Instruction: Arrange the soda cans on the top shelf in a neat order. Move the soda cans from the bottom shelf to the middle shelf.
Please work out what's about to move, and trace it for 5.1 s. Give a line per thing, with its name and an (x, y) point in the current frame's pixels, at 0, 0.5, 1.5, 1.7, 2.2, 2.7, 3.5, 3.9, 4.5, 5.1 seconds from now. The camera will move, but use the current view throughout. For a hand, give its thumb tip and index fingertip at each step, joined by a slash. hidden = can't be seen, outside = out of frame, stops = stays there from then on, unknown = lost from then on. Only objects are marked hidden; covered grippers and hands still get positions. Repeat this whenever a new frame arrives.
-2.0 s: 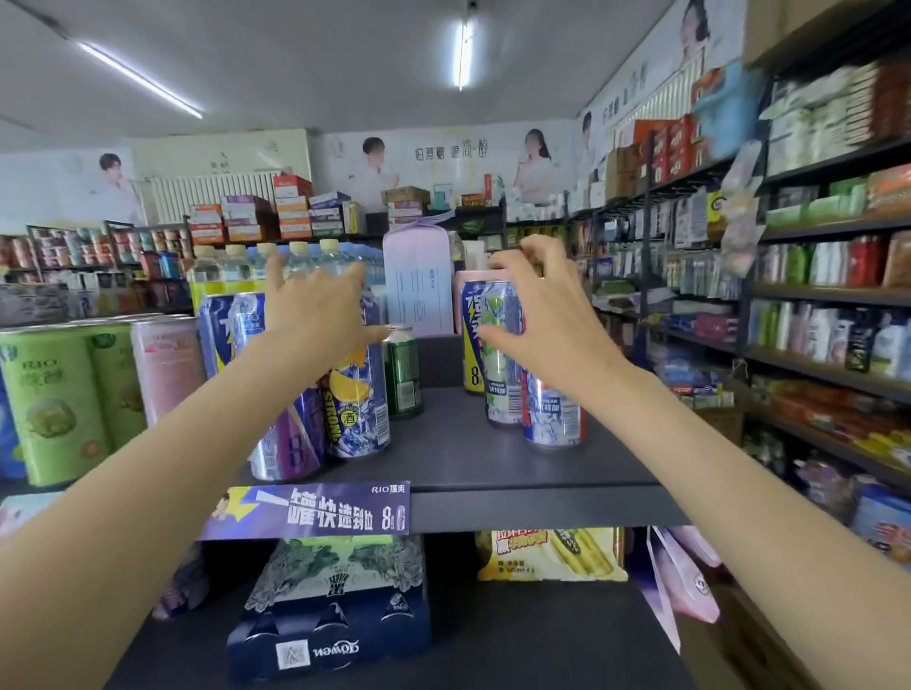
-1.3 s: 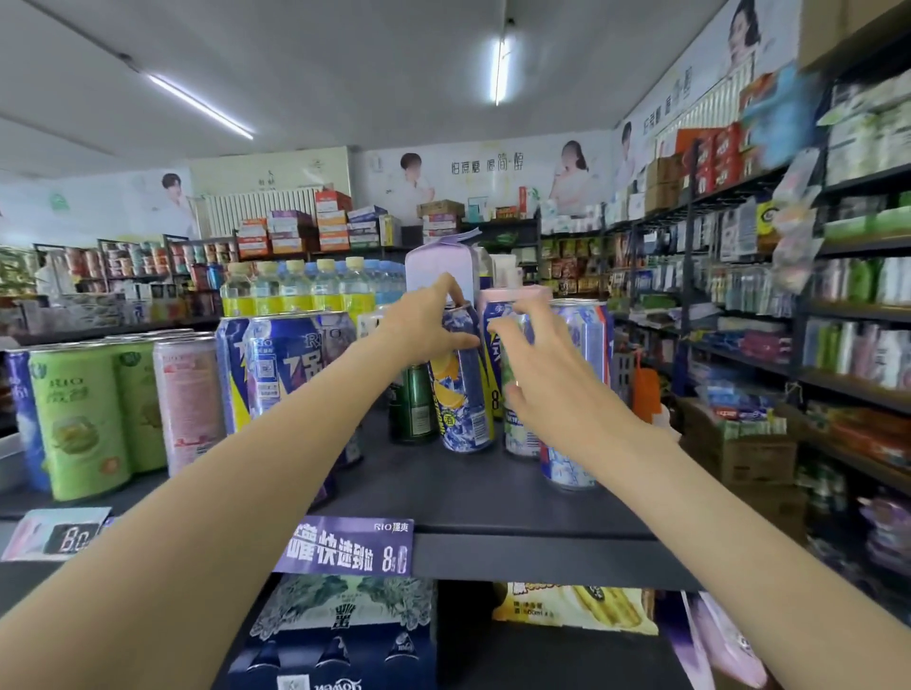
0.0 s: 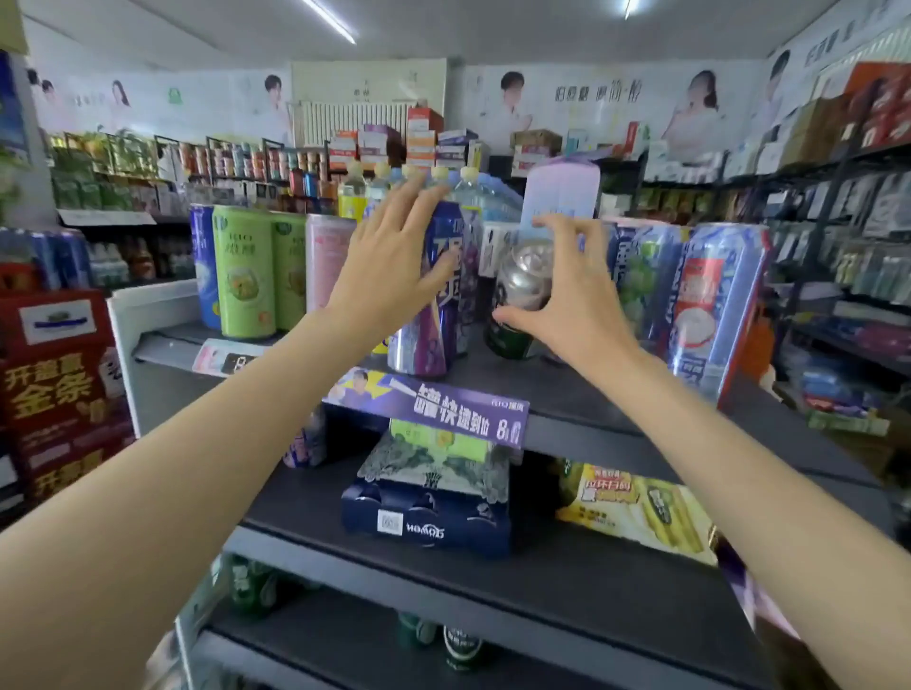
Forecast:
small green and silver beer can: (518, 296) outside outside outside outside outside stops
tall green Tsingtao can with red rim: hidden (458, 639) (458, 639) (458, 639) hidden hidden (472, 609) (530, 611) (515, 629) (515, 629)
left hand: (451, 246)/(444, 183) (320, 638)/(332, 597) outside outside outside outside outside outside outside outside/(141, 678)
right hand: (490, 310)/(526, 225) outside/(476, 660) outside/(551, 661) outside outside outside (439, 644)/(494, 616) (491, 638)/(538, 624) outside/(411, 652) (220, 584)/(281, 554)

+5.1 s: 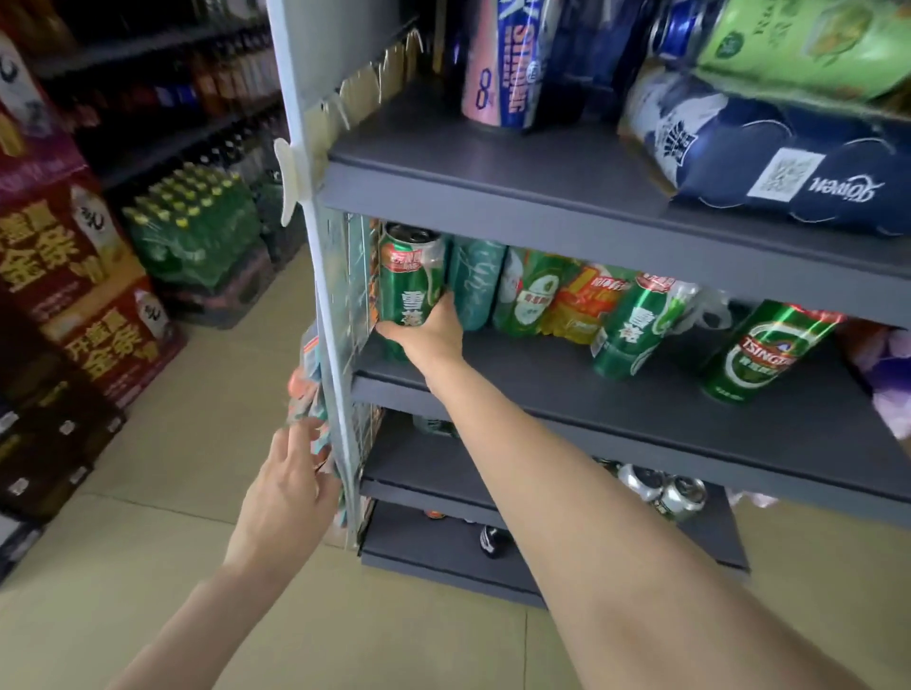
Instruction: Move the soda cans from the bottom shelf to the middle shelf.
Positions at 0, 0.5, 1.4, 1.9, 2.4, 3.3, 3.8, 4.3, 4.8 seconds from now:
tall green Tsingtao can with red rim: (766, 351) (766, 351) (766, 351) (766, 351) (775, 347) (705, 341) stops
tall green Snow beer can: (410, 289) (669, 379) (852, 354) outside outside hidden hidden hidden hidden
tall green Snow beer can: (641, 326) (641, 326) (675, 328) (907, 408) (901, 392) (834, 365) stops
light green RIO can: (804, 43) (804, 43) (804, 43) (804, 43) (804, 43) (804, 43) (804, 43) (804, 43) (772, 39)
left hand: (324, 470)/(320, 425) (476, 445)/(472, 402) (672, 377)/(617, 339) (824, 468)/(779, 413) (762, 395)/(699, 346) (674, 408)/(656, 372) (622, 374)/(627, 318) (674, 189)/(696, 84) (632, 191)/(591, 134)
right hand: (372, 321)/(429, 289) (621, 420)/(661, 373) (775, 382)/(816, 365) (837, 438)/(863, 381) (792, 447)/(843, 392) (745, 438)/(776, 404) outside (906, 118)/outside (788, 83)/(835, 7)

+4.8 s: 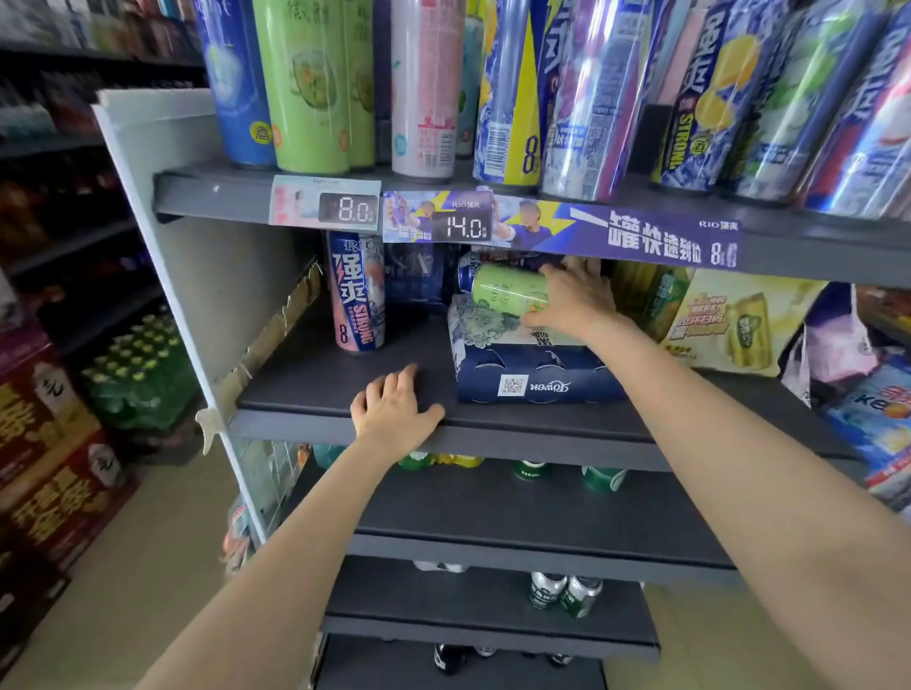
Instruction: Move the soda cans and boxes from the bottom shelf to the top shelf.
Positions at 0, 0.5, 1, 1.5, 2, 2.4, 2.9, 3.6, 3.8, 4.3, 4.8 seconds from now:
light green RIO can: (512, 290) (567, 376) (459, 180) (418, 72) (396, 76) (398, 80) stops
blue and white Löwen beer pack: (530, 359) (530, 359) (530, 359) (530, 359) (530, 359) (530, 359) (530, 359) (526, 350) (501, 350) (496, 356) (484, 364)
purple grape RIO Strong can: (505, 262) (505, 262) (505, 262) (505, 262) (505, 262) (505, 262) (505, 262) (505, 262) (505, 262) (521, 287) (547, 304)
left hand: (434, 396)/(412, 357) (438, 363)/(442, 335) (423, 141)/(398, 98) (301, 122)/(254, 79) (316, 152)/(264, 113) (313, 154)/(267, 118) (275, 197)/(277, 167) (460, 377)/(441, 370) (459, 352)/(440, 325) (457, 352)/(443, 329) (429, 348)/(423, 324)
right hand: (522, 318)/(542, 272) (553, 436)/(572, 357) (447, 267)/(490, 130) (362, 70)/(430, 54) (345, 78)/(426, 74) (346, 81)/(428, 75) (388, 130)/(430, 47) (573, 378)/(589, 335) (549, 368)/(556, 349) (542, 300)/(552, 284) (551, 312)/(572, 291)

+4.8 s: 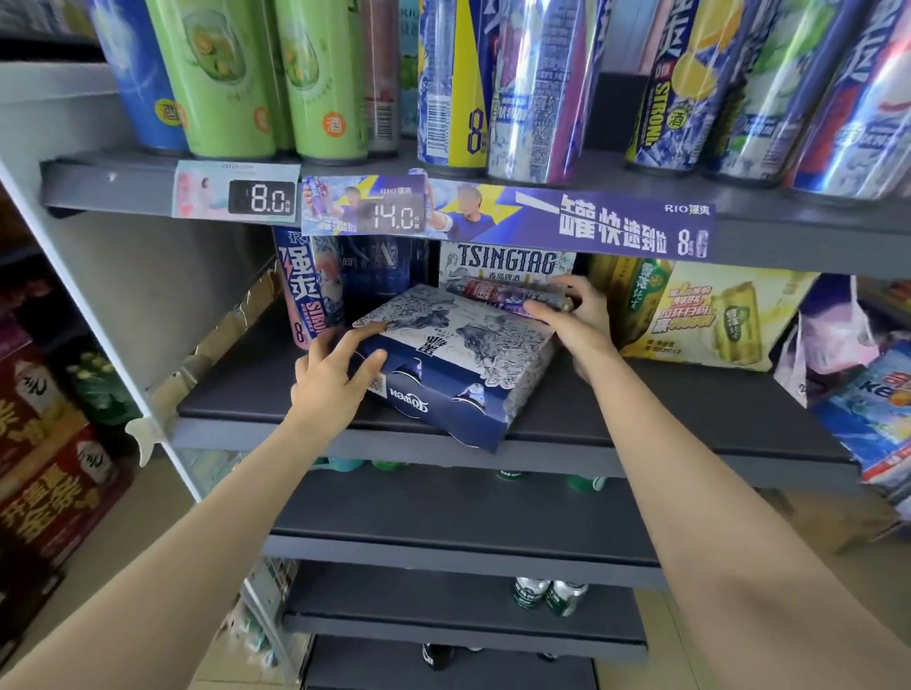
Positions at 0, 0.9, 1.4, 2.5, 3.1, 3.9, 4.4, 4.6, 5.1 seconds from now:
blue and white Löwen beer pack: (448, 363) (448, 382) (449, 377) (443, 367) (494, 370) (503, 325) (503, 315) (498, 300) (490, 301)
purple grape RIO Strong can: (515, 297) (639, 449) (819, 60) (715, 76) stops
left hand: (384, 348)/(380, 322) (443, 415)/(453, 382) (429, 230)/(442, 190) (372, 373)/(338, 331) (384, 369)/(381, 332) (434, 275)/(427, 245) (440, 357)/(399, 284) (431, 352)/(415, 289) (344, 325)/(273, 295)
right hand: (523, 305)/(546, 282) (636, 489)/(635, 444) (722, 150)/(845, 38) (520, 416)/(533, 356) (567, 391)/(584, 376) (613, 270)/(644, 250) (502, 369)/(588, 322) (507, 340)/(592, 304) (513, 351)/(566, 321)

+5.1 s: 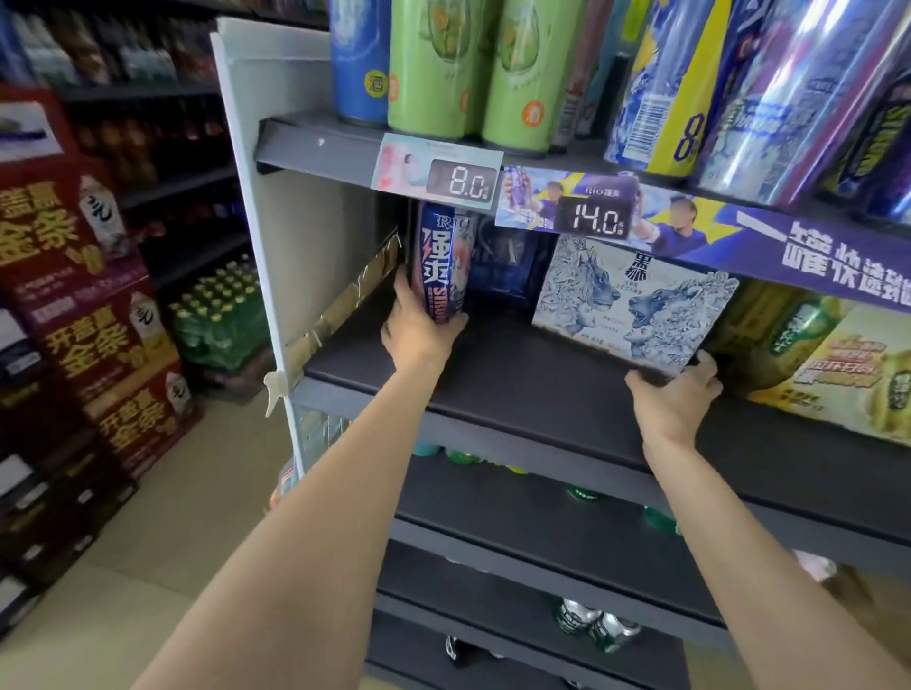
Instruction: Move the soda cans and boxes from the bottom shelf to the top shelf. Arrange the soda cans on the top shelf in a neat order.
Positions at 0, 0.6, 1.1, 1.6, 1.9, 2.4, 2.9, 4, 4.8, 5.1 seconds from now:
pink peach RIO Strong can: (443, 263) (500, 352) outside outside outside outside outside outside stops
left hand: (463, 315)/(400, 273) (497, 437)/(459, 346) (846, 410)/(852, 119) (608, 183)/(591, 168) (606, 189)/(589, 168) (616, 196)/(579, 171) (611, 199)/(580, 166) outside outside outside
right hand: (632, 373)/(698, 352) (568, 387)/(607, 344) (858, 202)/outside outside outside (826, 175)/outside (830, 181)/outside outside outside outside

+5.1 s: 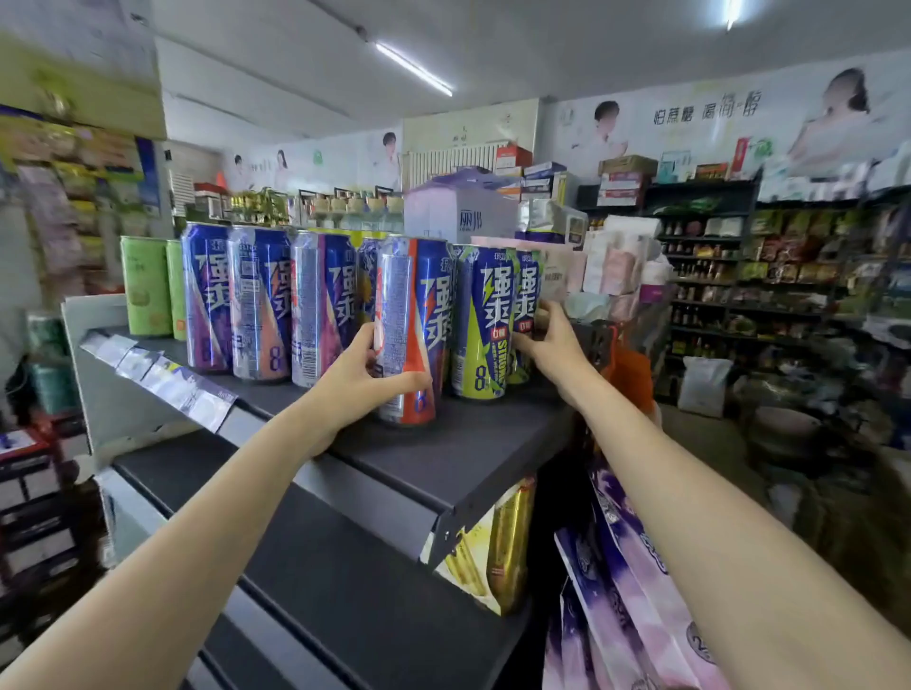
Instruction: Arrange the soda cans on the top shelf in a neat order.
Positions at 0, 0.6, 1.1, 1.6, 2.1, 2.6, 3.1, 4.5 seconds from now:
red lychee RIO Strong can: (413, 330) (408, 331) (400, 330) (419, 332) (482, 334) (311, 331) (195, 281) (195, 281)
green and blue RIO Strong can: (484, 322) (484, 322) (484, 322) (484, 322) (484, 322) (484, 322) (484, 322) (438, 337)
green and blue RIO Strong can: (524, 316) (535, 315) (523, 322) (522, 325) (545, 302) stops
left hand: (439, 380)/(412, 333) (431, 373)/(404, 328) (427, 374)/(411, 336) (425, 383)/(406, 333) (487, 385)/(483, 349) (303, 326)/(315, 294) (268, 335)/(297, 293) (254, 335)/(295, 294)
right hand: (500, 335)/(529, 305) (476, 341)/(517, 310) (472, 361)/(542, 332) (537, 343)/(544, 333) (531, 331)/(537, 330) (432, 311)/(475, 265) (389, 364)/(391, 270) (361, 356)/(433, 266)

